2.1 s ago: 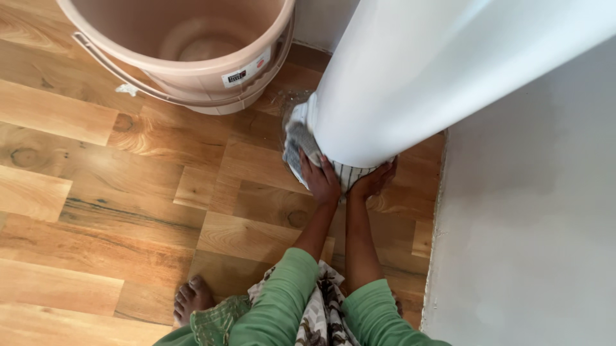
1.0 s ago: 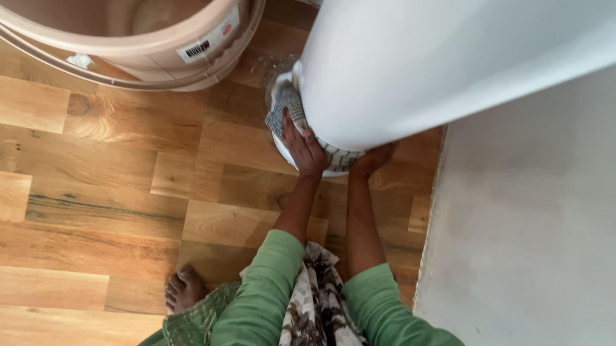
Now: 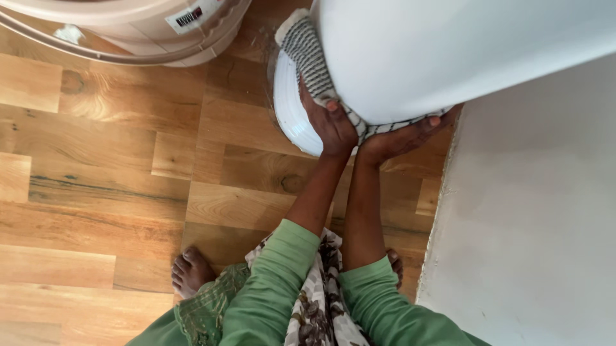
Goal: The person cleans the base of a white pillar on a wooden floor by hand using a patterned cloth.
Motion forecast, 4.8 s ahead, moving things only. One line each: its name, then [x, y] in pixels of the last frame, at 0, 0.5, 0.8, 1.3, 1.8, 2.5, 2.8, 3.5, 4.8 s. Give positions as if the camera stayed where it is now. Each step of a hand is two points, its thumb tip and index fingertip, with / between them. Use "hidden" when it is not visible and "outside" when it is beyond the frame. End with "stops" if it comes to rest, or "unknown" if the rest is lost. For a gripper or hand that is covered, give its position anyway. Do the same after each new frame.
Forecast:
striped grey and white cloth: [354, 121] [334, 129] [338, 146] [382, 116] [347, 143] [388, 125] [353, 116] [332, 154] [335, 141]
left hand: [329, 105]/[314, 70] [311, 110]/[309, 101] [313, 131]/[296, 122] [345, 89]/[311, 59] [330, 121]/[321, 105] [373, 119]/[333, 93] [383, 132]/[331, 114] [319, 147]/[301, 142] [331, 136]/[306, 123]
right hand: [427, 117]/[447, 97] [400, 124]/[410, 111] [392, 124]/[399, 114] [495, 125]/[552, 91] [412, 133]/[435, 120] [478, 114]/[491, 93] [456, 110]/[467, 96] [385, 127]/[391, 118] [369, 137]/[387, 124]

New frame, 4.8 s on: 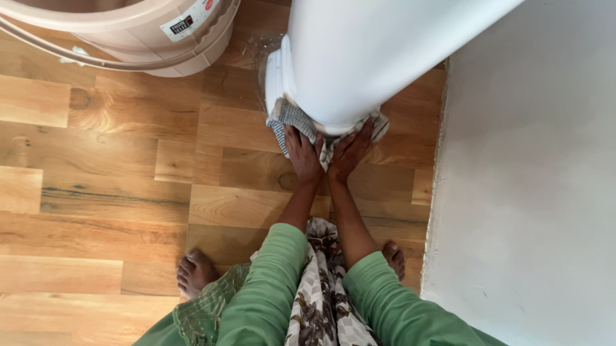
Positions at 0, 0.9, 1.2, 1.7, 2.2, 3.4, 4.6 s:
striped grey and white cloth: [322, 139] [325, 130] [326, 128] [357, 121] [330, 124] [364, 104] [371, 89]
left hand: [318, 135]/[294, 124] [303, 109]/[292, 89] [294, 111]/[280, 114] [308, 88]/[280, 62] [305, 96]/[295, 75] [324, 55]/[291, 1] outside
right hand: [354, 132]/[369, 119] [379, 113]/[402, 100] [374, 118]/[382, 107] [424, 105]/[433, 86] [378, 101]/[396, 94] [433, 100]/[477, 76] [472, 101]/[542, 79]

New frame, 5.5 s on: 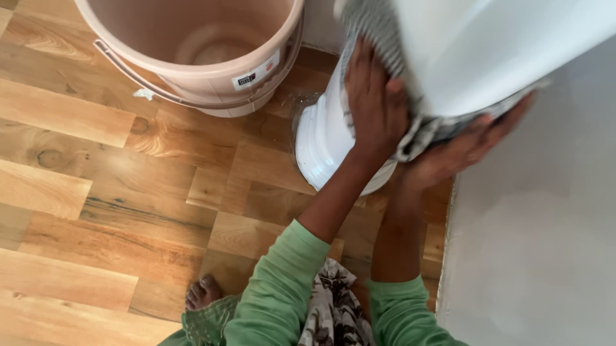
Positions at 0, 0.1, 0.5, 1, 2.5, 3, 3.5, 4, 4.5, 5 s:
striped grey and white cloth: [414, 130] [422, 132] [376, 149] [370, 162] [420, 129] [375, 153] [367, 159] [394, 130] [339, 130] [297, 97]
left hand: [379, 98]/[367, 64] [395, 94]/[384, 61] [352, 117]/[343, 94] [353, 137]/[335, 122] [406, 91]/[373, 56] [355, 128]/[335, 107] [355, 137]/[335, 119] [389, 89]/[362, 48] [315, 121]/[303, 111] [304, 138]/[292, 128]
right hand: [469, 128]/[516, 107] [447, 123]/[519, 113] [429, 149]/[462, 140] [418, 153]/[439, 133] [493, 119]/[539, 90] [433, 144]/[462, 126] [408, 145]/[429, 134] [421, 131]/[471, 120] [317, 138]/[320, 118] [291, 122]/[299, 116]

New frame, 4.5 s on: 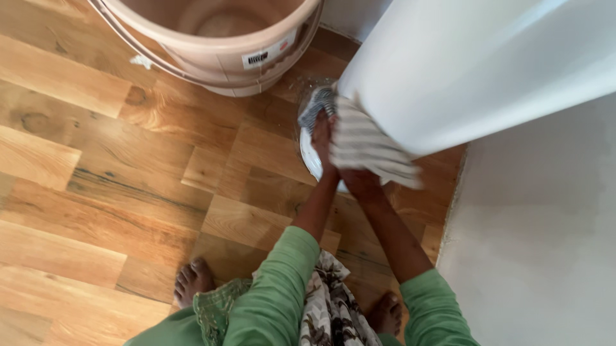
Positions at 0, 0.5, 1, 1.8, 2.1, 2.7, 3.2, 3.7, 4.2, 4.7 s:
striped grey and white cloth: [361, 142] [321, 101] [311, 152] [375, 134] [344, 168] [377, 192] [357, 147] [343, 188] [318, 187] [413, 176]
left hand: [337, 129]/[326, 116] [320, 143]/[310, 130] [340, 184]/[327, 178] [374, 167]/[365, 144] [360, 191]/[343, 172] [364, 194]/[359, 179] [371, 157]/[347, 138] [334, 170]/[314, 157] [309, 178]/[307, 183] [328, 143]/[322, 127]
right hand: [337, 148]/[345, 128] [311, 126]/[319, 120] [311, 182]/[314, 166] [378, 159]/[369, 145] [353, 182]/[347, 169] [433, 178]/[451, 162] [439, 133]/[459, 124] [375, 181]/[390, 181] [337, 185]/[358, 186] [477, 206]/[503, 203]

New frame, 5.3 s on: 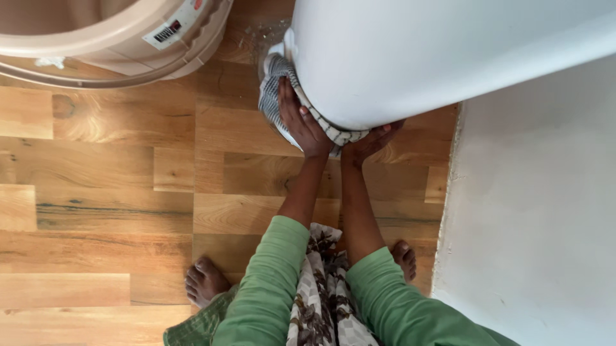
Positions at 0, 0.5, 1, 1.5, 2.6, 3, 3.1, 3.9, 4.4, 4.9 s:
striped grey and white cloth: [322, 125] [331, 143] [374, 123] [336, 131] [387, 113] [336, 123] [332, 125] [381, 115] [335, 124] [388, 113]
left hand: [301, 104]/[288, 73] [303, 132]/[279, 115] [327, 101]/[298, 56] [311, 108]/[291, 62] [361, 81]/[324, 14] [302, 100]/[287, 66] [301, 104]/[287, 74] [348, 93]/[310, 36] [300, 104]/[287, 82] [332, 62]/[317, 9]
right hand: [398, 113]/[418, 100] [372, 128]/[386, 117] [458, 120]/[479, 95] [422, 111]/[444, 86] [473, 102]/[514, 77] [425, 92]/[443, 75] [418, 89]/[432, 74] [445, 107]/[473, 91] [410, 96]/[421, 81] [457, 114]/[507, 86]

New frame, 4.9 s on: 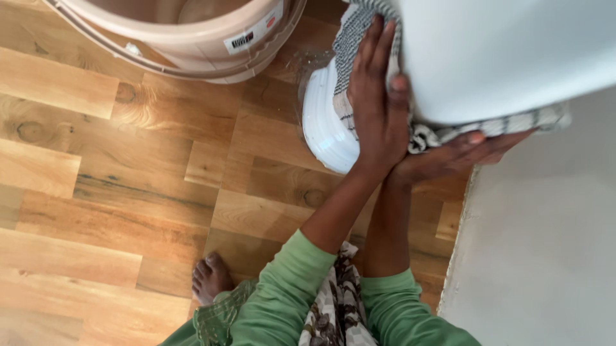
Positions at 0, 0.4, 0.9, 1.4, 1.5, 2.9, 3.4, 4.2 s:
striped grey and white cloth: [419, 135] [402, 142] [366, 154] [422, 151] [405, 151] [367, 147] [360, 162] [375, 147]
left hand: [388, 81]/[381, 41] [384, 111]/[366, 66] [341, 132]/[334, 109] [386, 112]/[412, 42] [378, 102]/[383, 46] [332, 78]/[333, 75] [345, 121]/[336, 115] [348, 105]/[337, 74]
right hand: [477, 147]/[521, 133] [450, 138]/[475, 128] [435, 139]/[449, 127] [494, 151]/[557, 128] [456, 157]/[515, 148] [472, 122]/[481, 120] [427, 137]/[424, 135] [456, 146]/[480, 133]

